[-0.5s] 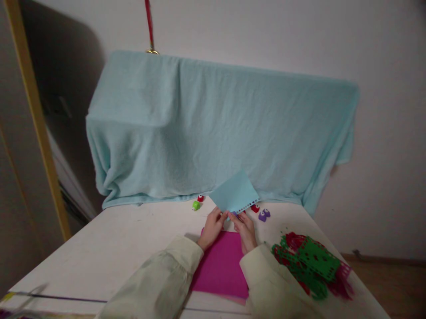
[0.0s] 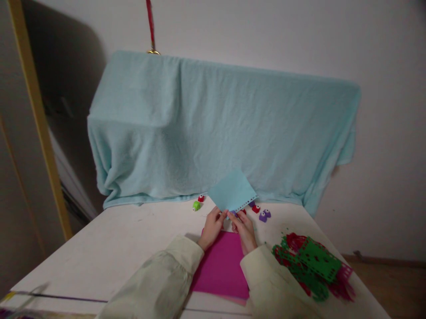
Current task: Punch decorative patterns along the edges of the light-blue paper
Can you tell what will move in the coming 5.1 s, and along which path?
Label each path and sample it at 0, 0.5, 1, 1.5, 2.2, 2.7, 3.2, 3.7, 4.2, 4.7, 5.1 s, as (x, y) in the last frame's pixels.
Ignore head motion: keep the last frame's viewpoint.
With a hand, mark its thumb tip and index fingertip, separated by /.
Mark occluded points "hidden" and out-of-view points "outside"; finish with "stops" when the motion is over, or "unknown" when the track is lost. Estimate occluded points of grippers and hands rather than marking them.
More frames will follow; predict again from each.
light-blue paper sheet: (232, 191) (225, 188) (225, 189) (225, 188) (227, 188) (225, 189) (225, 189) (225, 188) (225, 188) (220, 187) (218, 187)
purple craft punch: (232, 214) (231, 216) (253, 214) (259, 215) (258, 219) (257, 217) (249, 215) (241, 212) (237, 211) stops
right hand: (230, 213)/(229, 213) (233, 212)/(228, 213) (256, 207)/(247, 210) (262, 208)/(251, 217) (251, 214)/(257, 218) (261, 209)/(245, 215) (251, 210)/(238, 218) (244, 210)/(236, 209) (240, 211)/(239, 206) (237, 213)/(236, 207) (234, 216)/(234, 208)

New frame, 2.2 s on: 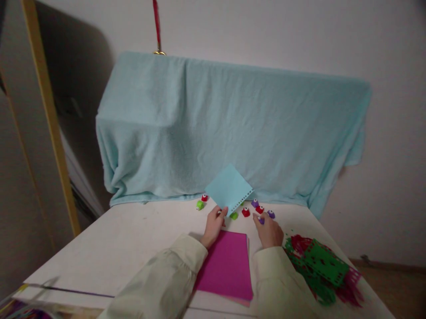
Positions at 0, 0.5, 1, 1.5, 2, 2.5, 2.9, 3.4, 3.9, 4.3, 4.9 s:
light-blue paper sheet: (230, 188) (228, 189) (229, 189) (228, 188) (229, 187) (224, 187) (221, 186) (224, 187) (228, 188) (230, 188) (232, 190)
purple craft punch: (262, 220) (260, 217) (252, 216) (245, 212) (241, 211) (239, 212) (239, 211) (239, 210) (238, 212) stops
right hand: (254, 214)/(261, 218) (265, 209)/(249, 215) (254, 210)/(242, 218) (247, 210)/(239, 209) (244, 211)/(243, 206) (240, 213)/(239, 207) (237, 216)/(238, 208) (238, 215)/(238, 207) (237, 215)/(236, 208) stops

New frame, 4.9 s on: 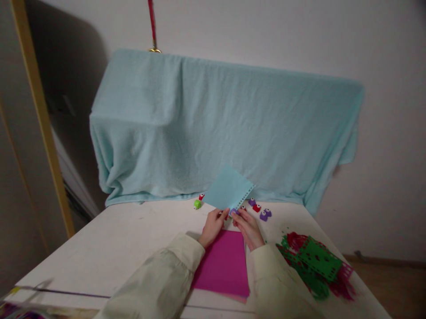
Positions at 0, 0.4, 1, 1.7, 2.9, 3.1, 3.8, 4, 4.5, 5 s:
purple craft punch: (234, 212) (234, 213) (234, 213) (234, 215) (236, 216) (236, 216) (238, 215) (243, 213) (244, 216) (246, 216)
right hand: (234, 213)/(231, 208) (234, 214)/(231, 209) (234, 215)/(231, 210) (232, 217)/(232, 211) (232, 215)/(231, 216) (232, 216)/(231, 216) (240, 209)/(235, 212) (247, 208)/(237, 213) (248, 208)/(236, 214) (251, 208)/(237, 216)

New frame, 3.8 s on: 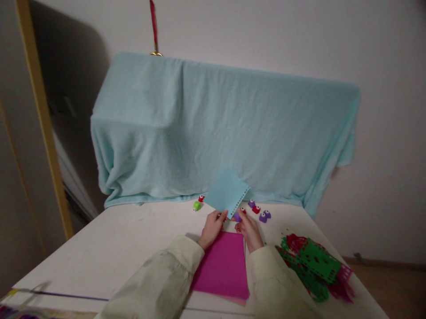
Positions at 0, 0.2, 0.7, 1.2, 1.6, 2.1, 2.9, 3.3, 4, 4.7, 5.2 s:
purple craft punch: (238, 216) (242, 215) (243, 217) (246, 218) (244, 216) (234, 220) (230, 223) stops
purple craft punch: (263, 218) (263, 218) (263, 218) (263, 218) (263, 218) (263, 218) (263, 218) (263, 218) (264, 218) (263, 216) (240, 212)
right hand: (239, 210)/(234, 214) (247, 209)/(236, 214) (248, 210)/(235, 216) (251, 210)/(236, 218) (248, 208)/(238, 216) (229, 225)/(235, 215) (228, 225)/(229, 217) (226, 224)/(229, 221) (265, 217)/(269, 210) (258, 216)/(265, 214) (237, 213)/(239, 208)

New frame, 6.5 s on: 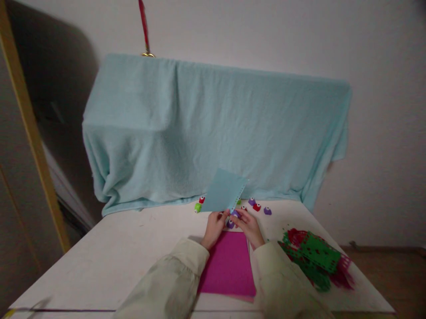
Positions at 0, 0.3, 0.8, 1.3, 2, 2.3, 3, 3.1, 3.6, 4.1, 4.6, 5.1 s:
light-blue paper sheet: (224, 191) (223, 191) (225, 191) (232, 196) (234, 198) (234, 198) (230, 194) (226, 192) (222, 191) (221, 189) (223, 199) (221, 197)
purple craft punch: (235, 214) (235, 213) (236, 213) (236, 215) (237, 216) (239, 215) (237, 215) (238, 216) (245, 212) (245, 215) stops
left hand: (229, 211)/(229, 217) (229, 211)/(230, 218) (228, 211)/(229, 225) (229, 212)/(228, 223) (229, 213)/(229, 225) (230, 214)/(230, 227) (229, 211)/(230, 226) (228, 211)/(229, 224) (225, 209)/(227, 221) (227, 210)/(232, 221) (227, 210)/(237, 211) (226, 209)/(236, 210)
right hand: (232, 219)/(233, 210) (234, 215)/(234, 209) (233, 217)/(234, 212) (232, 218)/(233, 215) (233, 219)/(232, 216) (235, 217)/(233, 216) (232, 218)/(231, 215) (233, 217)/(231, 215) (250, 207)/(237, 212) (248, 210)/(234, 217) stops

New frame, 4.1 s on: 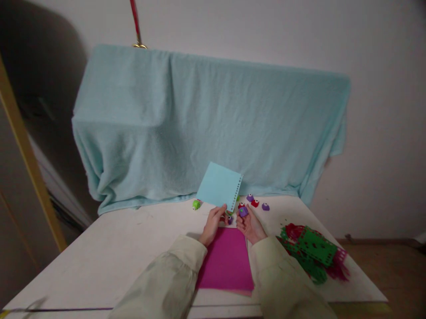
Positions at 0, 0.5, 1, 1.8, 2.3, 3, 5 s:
light-blue paper sheet: (219, 186) (221, 196) (219, 194) (218, 194) (217, 195) (215, 195) (212, 194)
purple craft punch: (243, 211) (242, 210) (240, 210) (240, 210) (240, 210) (258, 211) (239, 218)
left hand: (225, 206)/(230, 217) (224, 206)/(235, 207) (224, 206)/(234, 207) (224, 205)/(233, 206) (223, 205)/(232, 205) (221, 205)/(230, 205) (220, 205)/(227, 216)
right hand: (246, 206)/(232, 214) (245, 205)/(232, 211) (245, 205)/(229, 214) (243, 204)/(230, 212) (244, 205)/(230, 214) (263, 205)/(249, 211) (237, 209)/(236, 217)

